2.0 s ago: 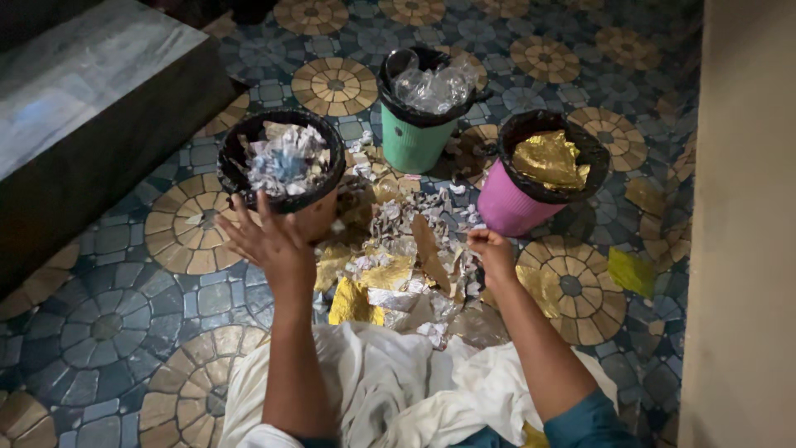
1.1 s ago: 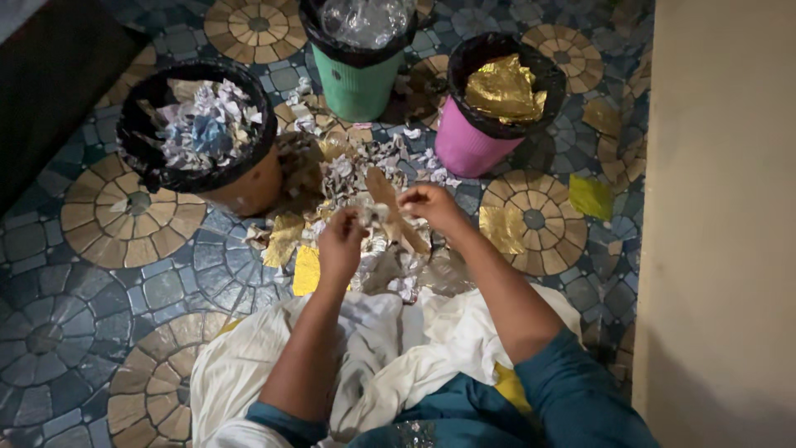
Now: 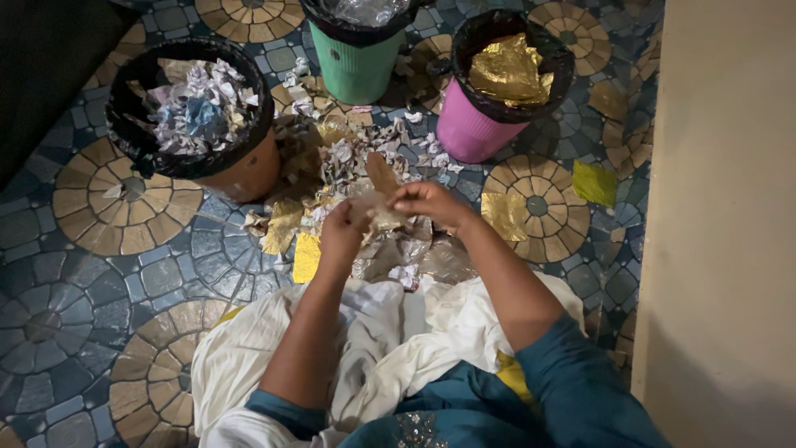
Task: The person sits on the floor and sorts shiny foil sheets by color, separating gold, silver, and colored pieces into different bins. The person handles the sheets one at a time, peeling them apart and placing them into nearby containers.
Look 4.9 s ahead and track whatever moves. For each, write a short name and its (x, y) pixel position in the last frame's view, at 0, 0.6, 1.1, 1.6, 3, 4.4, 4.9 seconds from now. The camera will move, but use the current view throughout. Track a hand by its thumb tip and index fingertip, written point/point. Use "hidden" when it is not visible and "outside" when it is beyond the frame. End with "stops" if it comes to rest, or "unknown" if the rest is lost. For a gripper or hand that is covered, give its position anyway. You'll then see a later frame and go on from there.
teal foil sheet: hidden (409, 205) (404, 177) (378, 202) (499, 100) (509, 70) hidden
deep yellow foil sheet: hidden hidden hidden hidden (384, 208) (421, 199) (509, 76)
left hand: (372, 216)/(363, 202) (350, 212)/(357, 191) (397, 235)/(378, 204) (364, 209)/(369, 200) (365, 208)/(361, 217) (379, 210)/(385, 209) (364, 212)/(373, 207)
right hand: (400, 210)/(393, 206) (428, 210)/(423, 197) (412, 191)/(420, 153) (397, 192)/(394, 178) (519, 132)/(523, 120) (440, 180)/(433, 171) (502, 133)/(518, 105)

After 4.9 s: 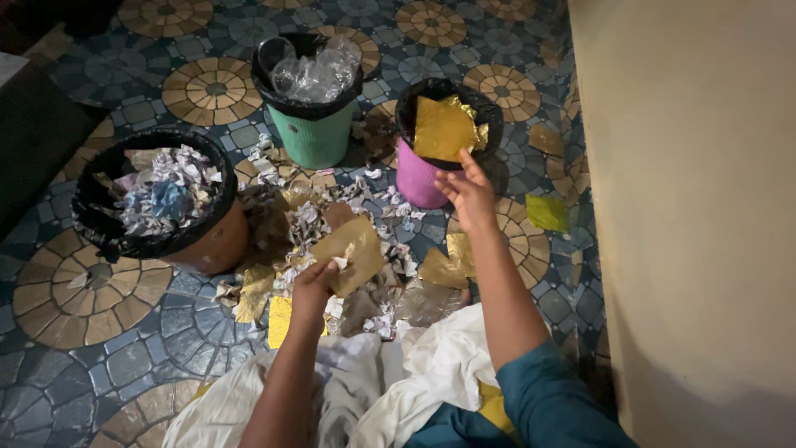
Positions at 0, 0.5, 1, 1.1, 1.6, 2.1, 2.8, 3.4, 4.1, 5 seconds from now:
pale gold foil sheet: (352, 255) (352, 253) (406, 163) (428, 142) (446, 126) stops
left hand: (333, 265)/(342, 259) (332, 266)/(339, 259) (328, 266)/(331, 252) (329, 264)/(332, 251) (304, 261)/(297, 247) (342, 338)/(313, 304) (342, 278)/(313, 251) (322, 284)/(320, 257) (316, 286)/(306, 280) (303, 262)/(297, 259)
right hand: (451, 176)/(462, 150) (418, 195)/(418, 165) (434, 183)/(431, 164) (448, 176)/(450, 151) (473, 185)/(485, 174) (419, 309)/(434, 282) (370, 273)/(380, 220) (388, 231)/(387, 225) (372, 273)/(375, 269) (367, 278)/(350, 258)

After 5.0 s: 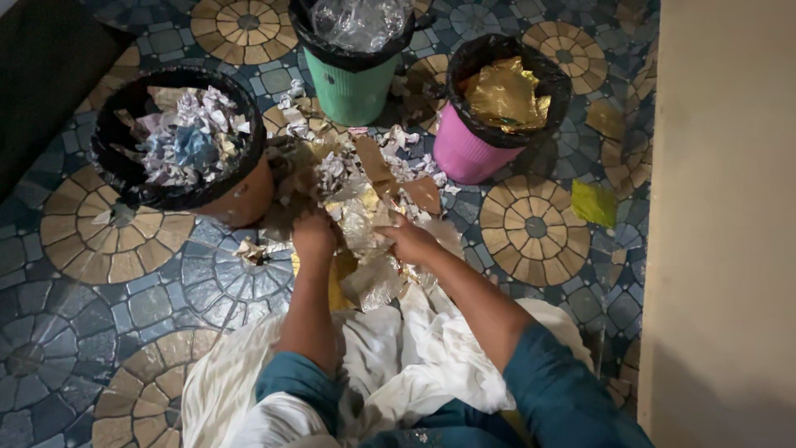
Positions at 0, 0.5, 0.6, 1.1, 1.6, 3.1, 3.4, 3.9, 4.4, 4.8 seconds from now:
crumpled white paper scraps: hidden (421, 204) (423, 212) (372, 245) (394, 242) (352, 254) (380, 229) (379, 241) (268, 224) (182, 138)
left hand: (329, 225)/(323, 221) (328, 218)/(330, 212) (340, 231)/(342, 223) (380, 255)/(375, 250) (367, 243)/(368, 238) (324, 232)/(356, 207) (369, 244)/(371, 214) (372, 253)/(375, 234) (276, 242)/(263, 212) (225, 216)/(222, 189)
right hand: (393, 251)/(378, 228) (419, 185)/(414, 190) (416, 189)/(415, 190) (378, 232)/(371, 236) (414, 199)/(401, 214) (357, 272)/(353, 250) (385, 228)/(383, 213) (388, 235)/(387, 230) (388, 244)/(378, 239) (431, 190)/(428, 190)

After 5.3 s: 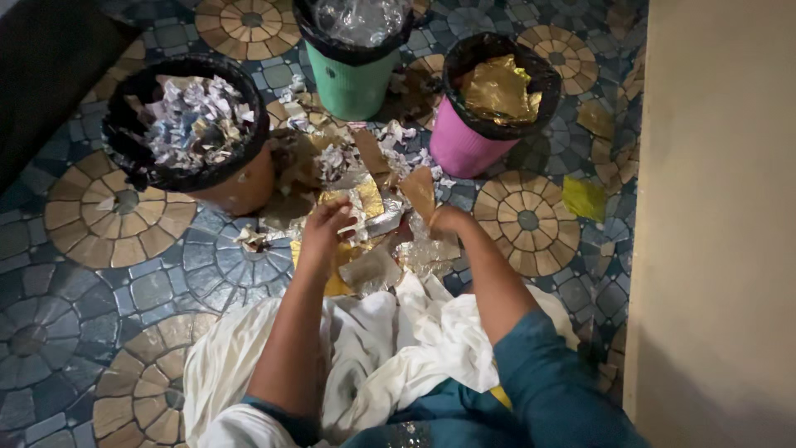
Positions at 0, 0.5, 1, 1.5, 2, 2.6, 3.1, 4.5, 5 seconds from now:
red and gold foil sheet: (429, 253) (426, 209) (394, 215) (382, 225) (380, 226) (390, 236) (393, 234) (388, 236) (513, 127)
left hand: (345, 209)/(347, 200) (368, 272)/(370, 267) (354, 204)/(362, 201) (351, 213)/(351, 203) (354, 212)/(348, 197) (376, 226)/(371, 212) (372, 225)/(375, 227) (363, 223)/(365, 213) (352, 215)/(355, 206)
right hand: (427, 236)/(433, 231) (431, 195)/(430, 171) (409, 192)/(417, 184) (396, 194)/(398, 189) (391, 218)/(390, 169) (388, 234)/(386, 164) (404, 204)/(397, 184) (398, 220)/(392, 196) (522, 145)/(529, 137)

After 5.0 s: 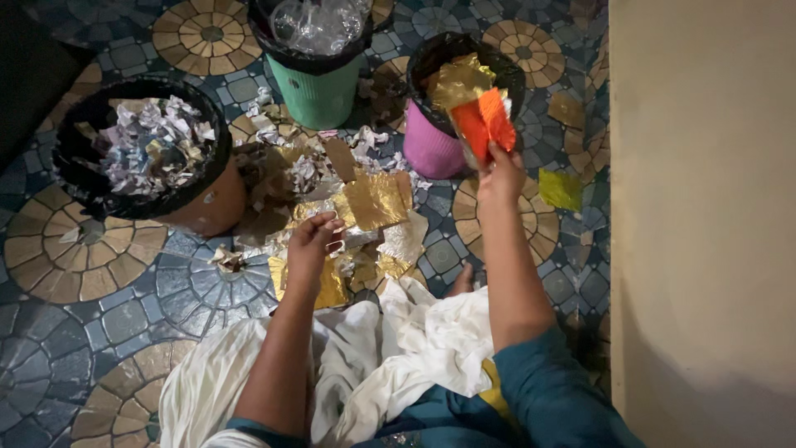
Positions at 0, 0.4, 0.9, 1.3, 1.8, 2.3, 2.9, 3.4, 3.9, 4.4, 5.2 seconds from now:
red and gold foil sheet: (484, 124) (456, 122) (453, 82) stops
gold foil sheet: (377, 199) (377, 199) (377, 199) (378, 201) (358, 229) (349, 232) (345, 232) (336, 216) (346, 217) (467, 108) (467, 101)
left hand: (329, 225)/(333, 216) (334, 226)/(337, 218) (335, 226)/(339, 219) (339, 228)/(342, 221) (353, 231)/(312, 208) (327, 231)/(333, 221) (329, 224)/(326, 231) (296, 213)/(324, 208) (333, 223)/(328, 214) stops
right hand: (494, 141)/(501, 133) (477, 146)/(503, 128) (468, 138)/(471, 118) (396, 220)/(391, 204) (381, 221)/(375, 223) (415, 240)/(402, 233) (382, 194)/(378, 189) (373, 234)/(366, 236) (362, 220)/(358, 179) (482, 140)/(485, 128) (397, 214)/(399, 197)

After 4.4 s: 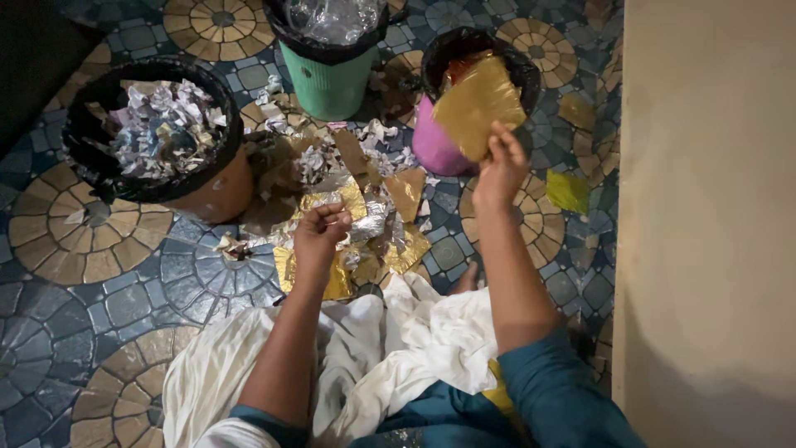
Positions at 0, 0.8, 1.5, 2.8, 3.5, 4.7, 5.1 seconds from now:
gold foil sheet: (405, 193) (408, 190) (408, 196) (318, 213) (326, 207) (364, 215) (447, 119)
crinkled gold foil sheet: (405, 249) (405, 249) (405, 249) (409, 249) (422, 232) (380, 243) (452, 124)
left hand: (346, 219)/(341, 208) (341, 216)/(338, 209) (343, 218)/(343, 212) (321, 224)/(318, 210) (315, 213)/(316, 224) (352, 227)/(351, 223) (346, 221)/(349, 213)
right hand: (493, 140)/(496, 128) (402, 210)/(404, 193) (405, 213)/(408, 203) (419, 238)/(422, 229) (418, 215)/(419, 206) (389, 215)/(383, 199) (482, 137)/(487, 133)

